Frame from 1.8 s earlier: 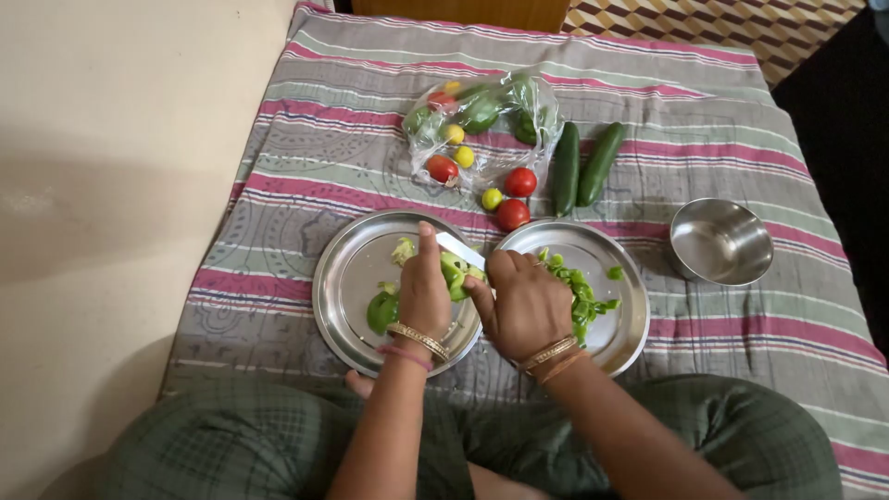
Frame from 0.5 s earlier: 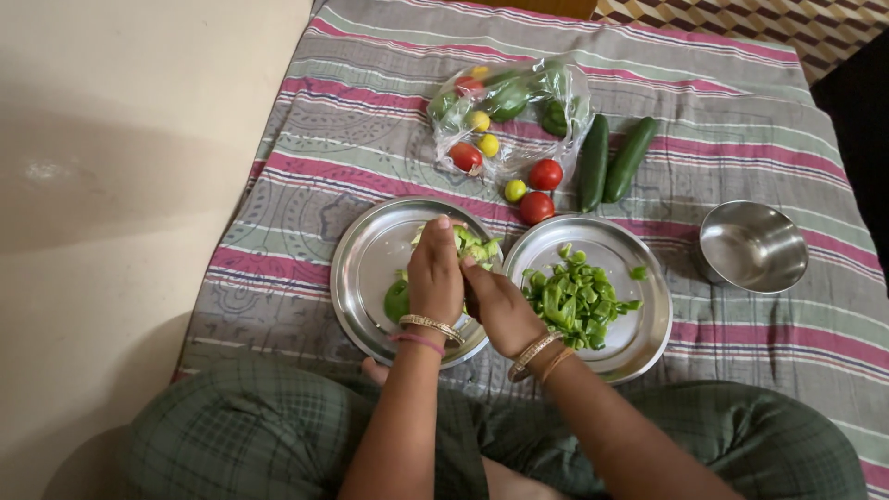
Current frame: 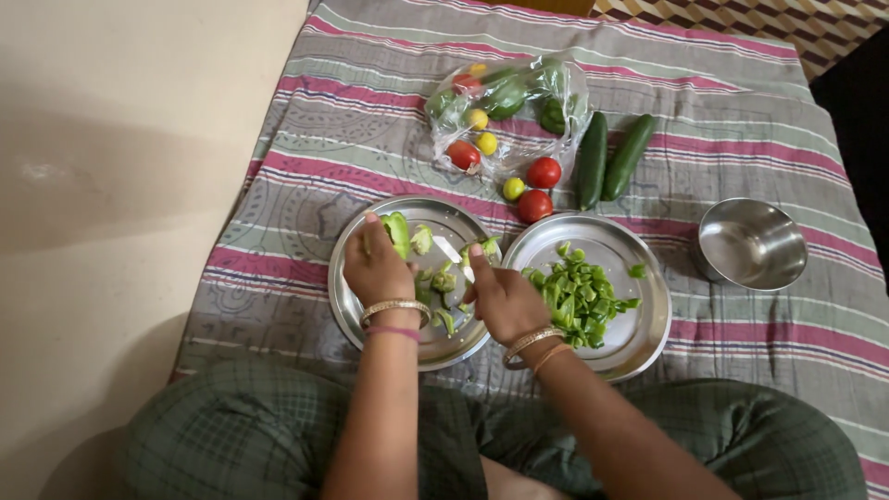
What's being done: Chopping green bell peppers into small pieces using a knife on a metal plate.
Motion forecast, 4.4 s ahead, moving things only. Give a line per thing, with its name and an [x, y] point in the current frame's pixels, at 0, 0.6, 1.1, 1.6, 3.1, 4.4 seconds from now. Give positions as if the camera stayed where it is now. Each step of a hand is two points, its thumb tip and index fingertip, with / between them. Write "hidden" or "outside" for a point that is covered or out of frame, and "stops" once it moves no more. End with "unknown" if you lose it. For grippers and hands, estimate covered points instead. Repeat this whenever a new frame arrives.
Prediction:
small kitchen knife: [454, 257] [486, 265] [570, 299] [573, 296] [594, 283] hidden
green bell pepper section: [396, 233] [434, 246] [545, 322] [567, 318] [557, 288] [570, 302]
left hand: [370, 213]/[386, 223] [416, 224]/[425, 229] [541, 302]/[548, 313] [554, 304]/[564, 310] [550, 279]/[552, 267] [557, 299]/[552, 286]
right hand: [476, 248]/[470, 306] [503, 267]/[523, 291] [550, 351]/[595, 318] [571, 339]/[599, 320] [603, 302]/[589, 327] [572, 325]/[566, 319]

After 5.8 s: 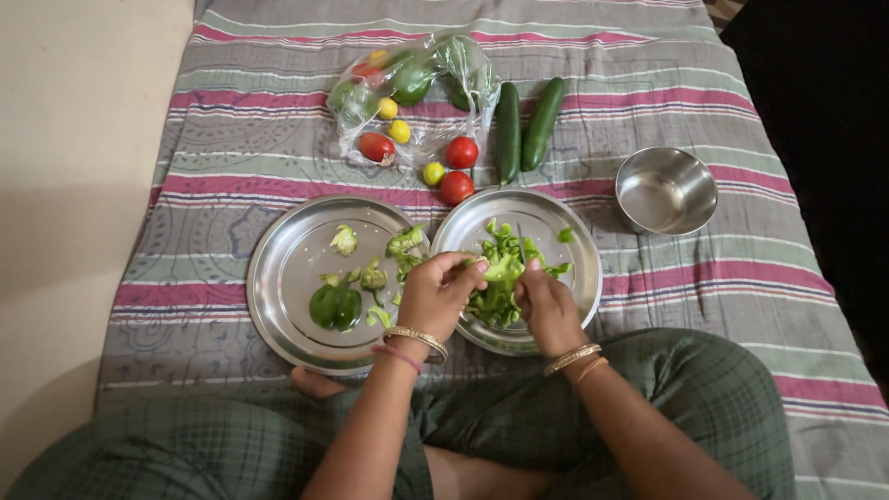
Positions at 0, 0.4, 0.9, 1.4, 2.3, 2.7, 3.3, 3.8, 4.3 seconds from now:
small kitchen knife: hidden [479, 229] [404, 215] [392, 207] [375, 228] [369, 236] [393, 257] [407, 224] hidden
green bell pepper section: [474, 264] [457, 255] [398, 235] [380, 228] [387, 237] [326, 232] [329, 236] [356, 242] [496, 286]
left hand: [484, 267]/[482, 265] [460, 265]/[457, 250] [395, 236]/[381, 224] [379, 227]/[354, 216] [379, 233]/[354, 230] [324, 230]/[304, 229] [323, 230]/[319, 244] [339, 233]/[335, 242] [489, 274]/[485, 285]
right hand: [534, 261]/[520, 299] [470, 266]/[500, 255] [410, 246]/[438, 238] [398, 234]/[431, 237] [393, 248]/[398, 264] [383, 249]/[405, 282] [388, 257]/[425, 260] [400, 241]/[432, 265] [511, 274]/[509, 312]

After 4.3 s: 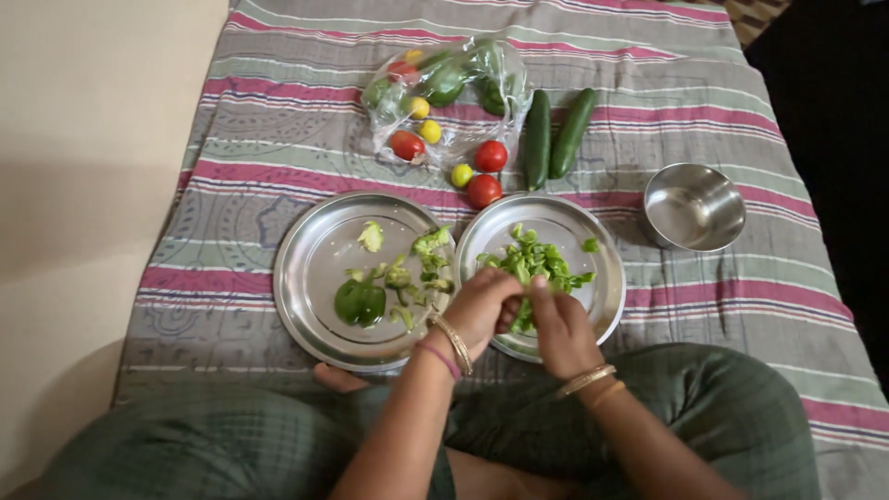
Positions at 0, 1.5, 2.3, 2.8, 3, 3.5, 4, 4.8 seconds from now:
green bell pepper section: [524, 293] [543, 282] hidden hidden hidden hidden hidden hidden
left hand: [517, 280]/[512, 291] [530, 283]/[539, 282] [500, 305]/[514, 272] [497, 295]/[500, 286] [504, 291]/[503, 284] [531, 306]/[535, 272] [524, 287]/[525, 268] [522, 280]/[510, 272]
right hand: [540, 282]/[535, 320] [554, 275]/[536, 305] [565, 267]/[568, 308] [580, 268]/[570, 306] [557, 272]/[559, 296] [552, 280]/[548, 294] [567, 273]/[569, 275] [538, 296]/[543, 276]

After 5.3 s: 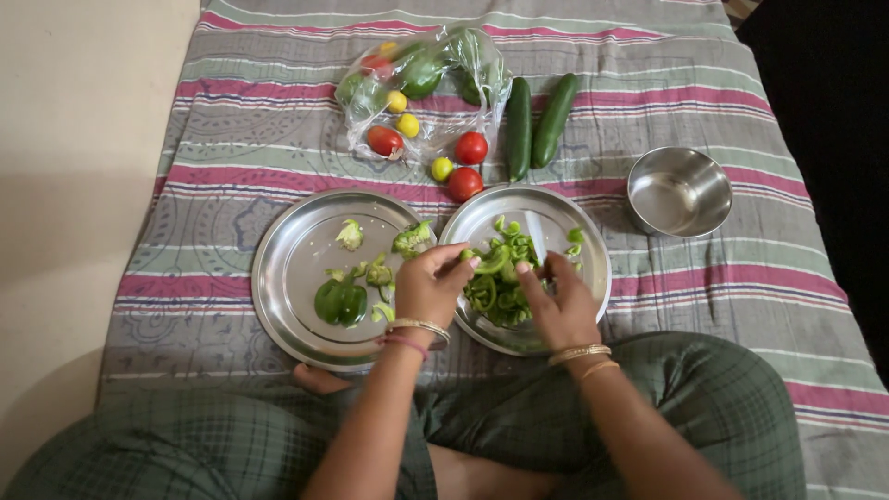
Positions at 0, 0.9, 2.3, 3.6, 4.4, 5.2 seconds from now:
small kitchen knife: [538, 244] hidden hidden [547, 253] hidden [516, 259]
green pepper slice: [486, 261] [505, 267] hidden hidden hidden hidden
left hand: [473, 262]/[467, 247] [492, 269]/[490, 255] [488, 277]/[483, 259] [509, 292]/[502, 260] [496, 277]/[499, 261] [487, 274]/[492, 261]
right hand: [521, 269]/[539, 259] [526, 272]/[515, 282] [538, 265]/[544, 279] [520, 283]/[522, 279] [522, 274]/[519, 284] [509, 283]/[525, 291]

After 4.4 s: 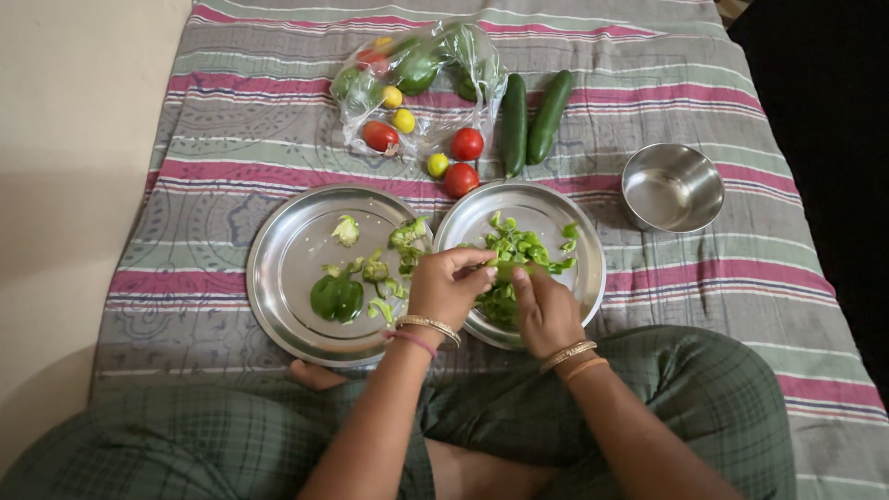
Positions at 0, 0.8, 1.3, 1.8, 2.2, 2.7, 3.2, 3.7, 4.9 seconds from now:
small kitchen knife: hidden [513, 255] [516, 256] [518, 257] [520, 256] [571, 245] [522, 252] [496, 259] hidden
green pepper slice: hidden hidden hidden hidden hidden [515, 284] [498, 266] [491, 274] [500, 274]
left hand: [493, 273]/[496, 257] [484, 271]/[489, 257] [490, 274]/[492, 263] [449, 265]/[446, 247] [472, 283]/[468, 262] [526, 297]/[513, 282] [489, 271]/[487, 263] [484, 274]/[483, 268] [491, 274]/[489, 271]
right hand: [519, 271]/[516, 280] [506, 279]/[522, 287] [522, 266]/[508, 277] [502, 310]/[526, 285] [503, 302]/[521, 286] [522, 271]/[535, 275] [507, 273]/[526, 286] [507, 275]/[518, 302] [515, 269]/[511, 280]

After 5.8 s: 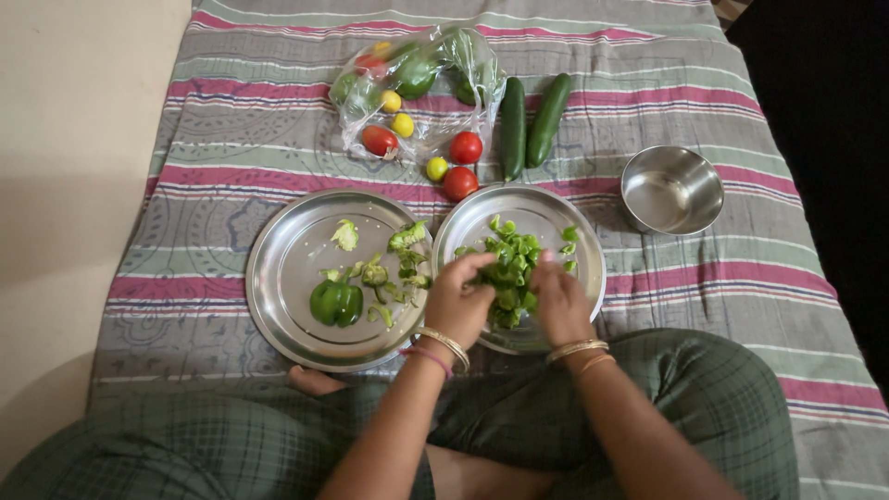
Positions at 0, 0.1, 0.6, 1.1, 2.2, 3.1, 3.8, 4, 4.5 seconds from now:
small kitchen knife: hidden hidden [493, 239] [521, 229] hidden hidden [445, 238] [408, 232] [368, 224]
pile of chopped green pepper: [510, 274] [508, 275] [490, 274] [498, 265] [511, 271] stops
green pepper chunk with pale pith: hidden hidden hidden hidden [508, 279] [497, 270] [442, 259] [415, 251] [388, 229]
left hand: [486, 287]/[489, 257] [470, 279]/[472, 248] [470, 292]/[469, 260] [490, 300]/[482, 269] [502, 293]/[498, 279] [491, 283]/[492, 271] [430, 272]/[436, 271] [404, 264]/[409, 261] [376, 246]/[383, 233]
right hand: [549, 256]/[537, 290] [562, 248]/[546, 279] [484, 275]/[504, 241] [504, 256]/[525, 252] [529, 259]/[519, 291] [540, 255]/[522, 289] [439, 274]/[471, 262] [414, 265]/[441, 256] [382, 251]/[403, 259]

